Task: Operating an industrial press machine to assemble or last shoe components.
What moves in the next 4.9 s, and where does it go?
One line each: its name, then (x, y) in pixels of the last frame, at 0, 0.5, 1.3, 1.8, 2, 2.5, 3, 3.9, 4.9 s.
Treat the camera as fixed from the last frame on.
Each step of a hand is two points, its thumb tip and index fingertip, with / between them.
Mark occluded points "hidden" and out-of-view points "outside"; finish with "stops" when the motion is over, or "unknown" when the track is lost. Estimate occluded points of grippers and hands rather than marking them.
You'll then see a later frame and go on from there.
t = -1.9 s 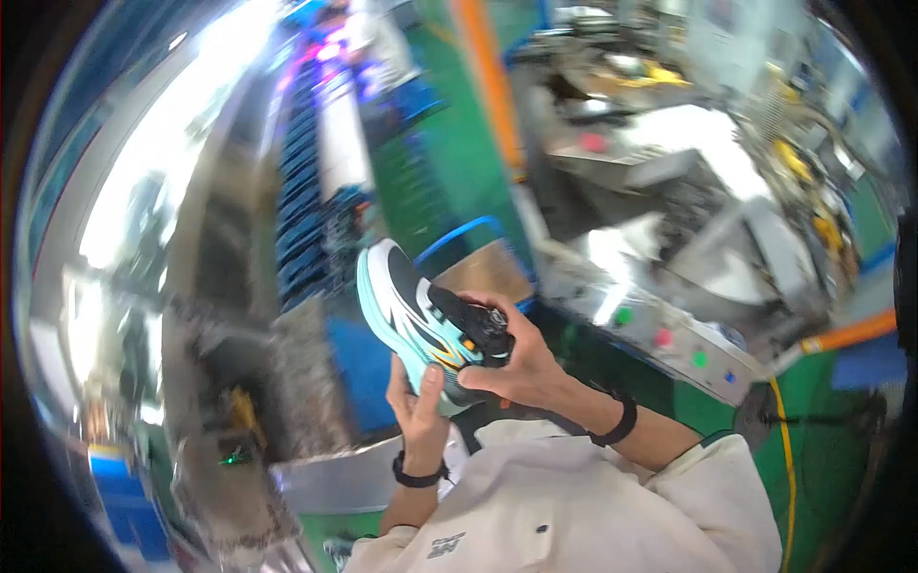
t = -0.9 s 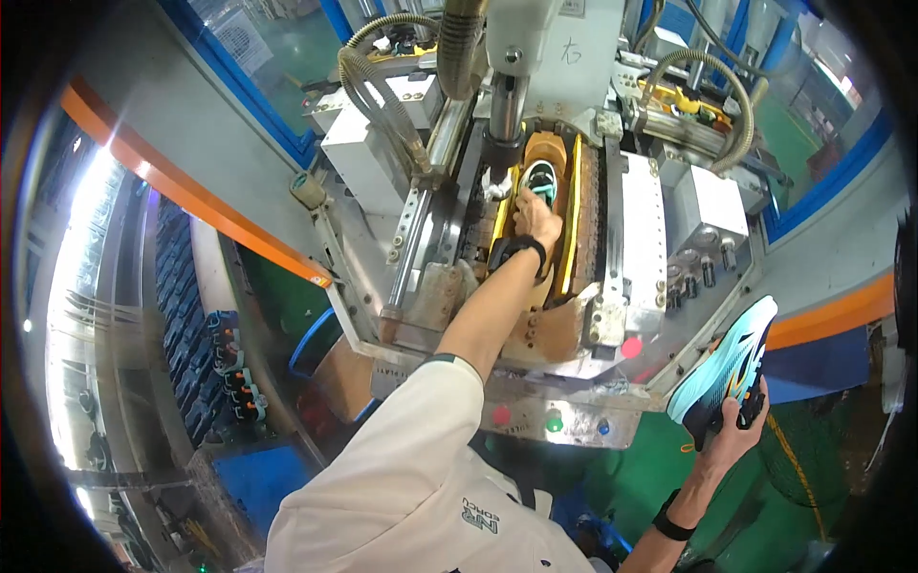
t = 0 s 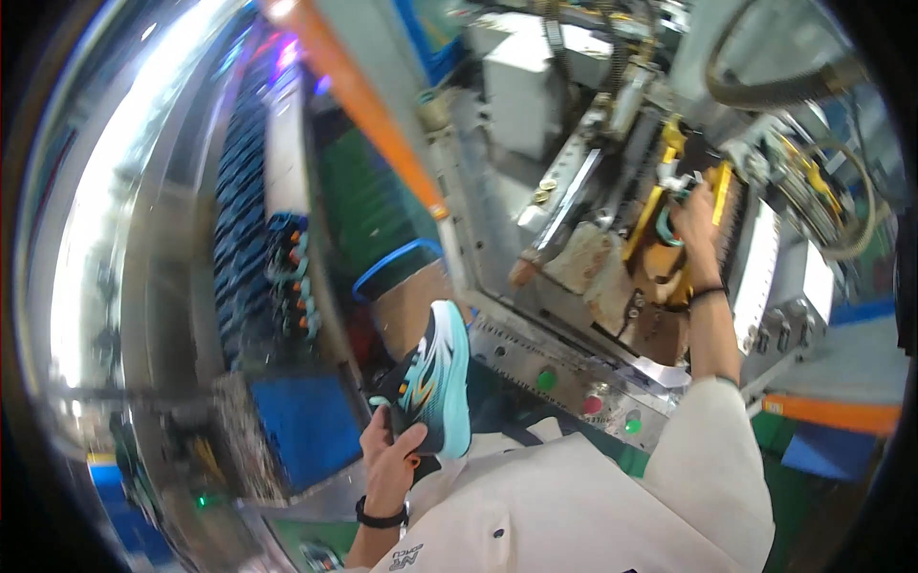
black and turquoise sneaker: (427, 384) (441, 474) (361, 555) stops
black and turquoise sneaker: hidden hidden hidden hidden hidden (145, 505) (145, 505) (133, 492) (770, 426)
left hand: (423, 430)/(411, 397) (449, 489)/(432, 474) (364, 544)/(366, 550) (392, 516)/(383, 504) (403, 499)/(389, 488) (328, 538)/(317, 530) (166, 554)/(161, 561) (161, 531)/(132, 519) (684, 231)/(657, 200)
right hand: (669, 203)/(692, 189) (540, 338)/(534, 329) (388, 423)/(382, 418) (320, 561)/(319, 550) outside outside (245, 429)/(231, 422) (192, 468)/(148, 451) (774, 452)/(789, 435)

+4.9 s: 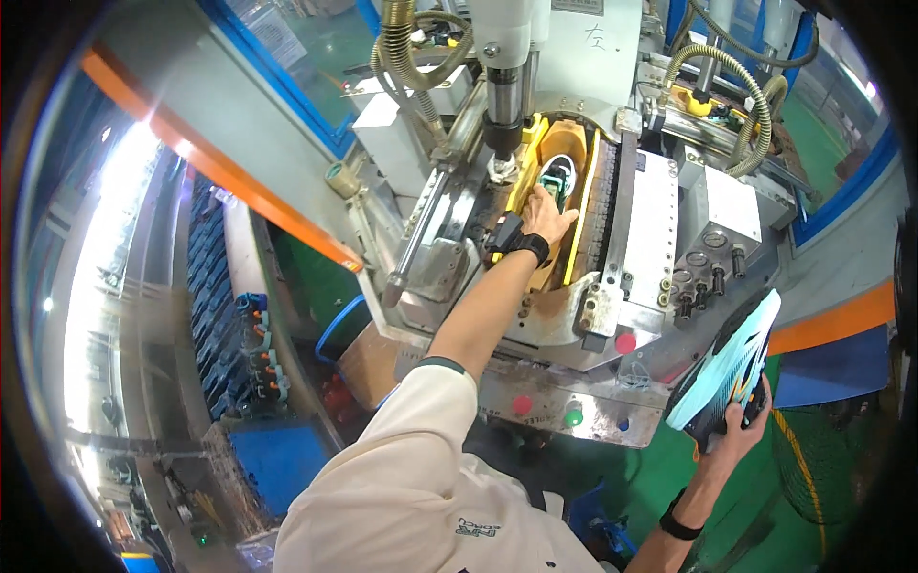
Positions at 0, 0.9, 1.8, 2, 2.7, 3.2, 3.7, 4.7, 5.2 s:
black and turquoise sneaker: (726, 370) (563, 194) (552, 200) hidden hidden hidden hidden hidden hidden
black and turquoise sneaker: (555, 183) (339, 407) (362, 555) outside outside stops
left hand: (569, 212)/(534, 193) (358, 456)/(344, 438) (387, 553)/(389, 556) outside (356, 550)/(349, 550) (349, 521)/(337, 513) (348, 540)/(346, 523) (242, 569)/(231, 565) (156, 567)/(157, 568)
right hand: (735, 396)/(758, 371) (552, 179)/(575, 166) (471, 355)/(466, 344) (441, 349)/(440, 339) (310, 562)/(301, 558) outside outside outside (239, 466)/(231, 465)

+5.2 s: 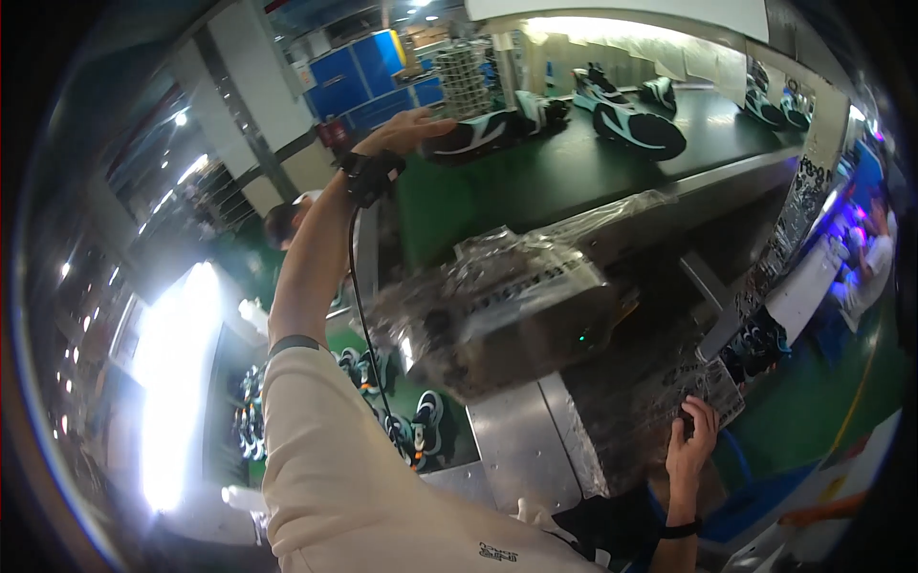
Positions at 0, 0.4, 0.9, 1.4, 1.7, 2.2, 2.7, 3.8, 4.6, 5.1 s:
black and turquoise sneaker: (473, 135) (473, 129) outside hidden hidden hidden hidden hidden hidden hidden
black and turquoise sneaker: hidden hidden hidden hidden hidden hidden outside (492, 492) (440, 423) (440, 423)
left hand: (450, 123)/(440, 115) (462, 138)/(445, 133) (703, 524)/(793, 492) unknown
right hand: (682, 418)/(687, 405) (682, 417)/(688, 404) outside/(845, 483) unknown

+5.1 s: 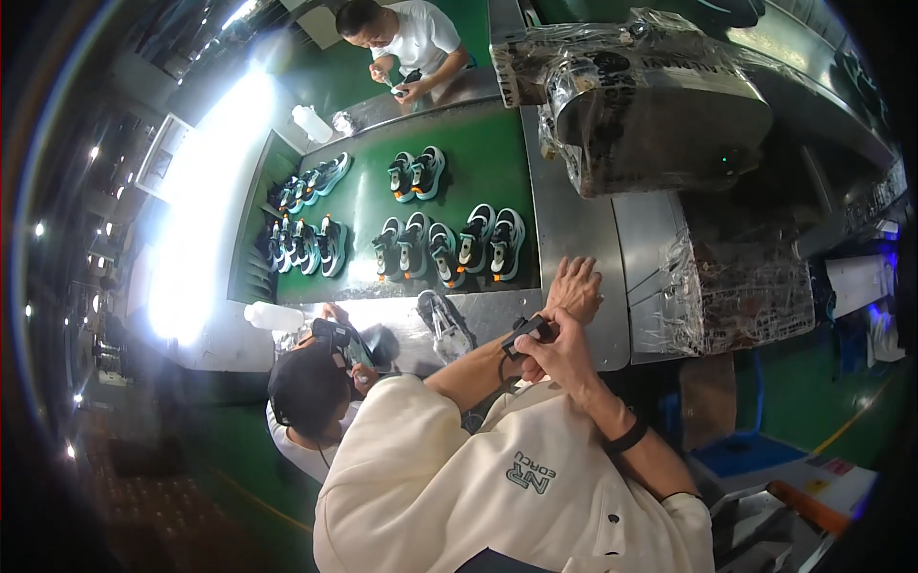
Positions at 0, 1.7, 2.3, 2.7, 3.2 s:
black and turquoise sneaker: hidden (845, 389) outside outside outside
left hand: (595, 295)/(594, 273) (655, 365)/(680, 371) outside outside outside

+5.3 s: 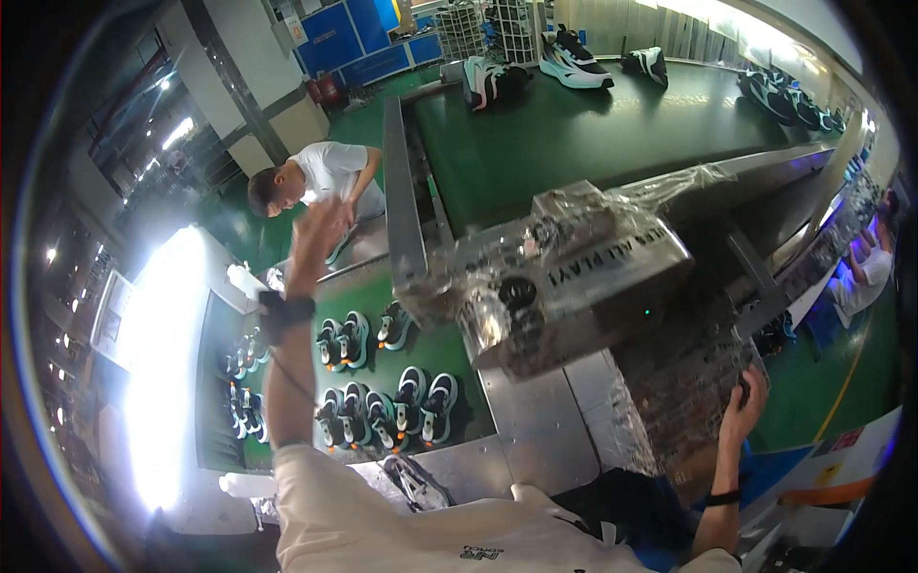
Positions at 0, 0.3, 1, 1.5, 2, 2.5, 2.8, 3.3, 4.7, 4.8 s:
black and turquoise sneaker: (495, 82) (495, 82) (748, 335) outside hidden hidden hidden hidden hidden hidden
black and turquoise sneaker: hidden hidden hidden hidden hidden hidden hidden (725, 571) (458, 392) (456, 392)
left hand: (343, 215)/(346, 207) (458, 95)/(444, 96) (755, 316)/(755, 277) unknown
right hand: (741, 385)/(748, 372) (732, 389)/(741, 373) (760, 489)/(837, 454) unknown

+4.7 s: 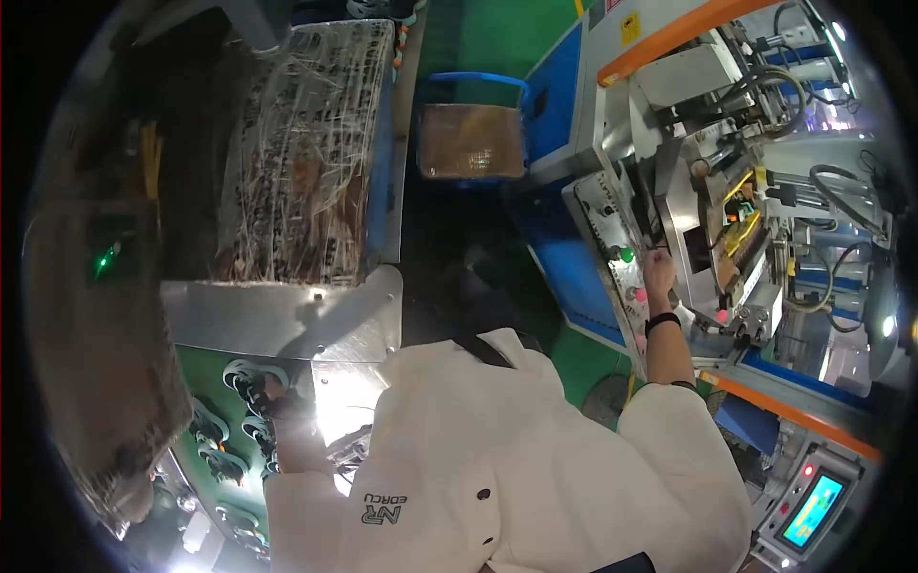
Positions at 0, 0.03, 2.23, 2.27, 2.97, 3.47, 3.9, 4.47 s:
black and turquoise sneaker: (255, 384) (257, 382) hidden hidden hidden hidden hidden (164, 476)
black and turquoise sneaker: hidden hidden hidden hidden hidden (321, 137) (356, 121) (341, 126)
right hand: (651, 250)/(653, 255) (652, 249)/(654, 254) (351, 49)/(347, 22) (350, 49)/(347, 22) (329, 64)/(335, 12) (349, 157)/(283, 83) (325, 320)/(259, 268) (297, 364)/(280, 322)

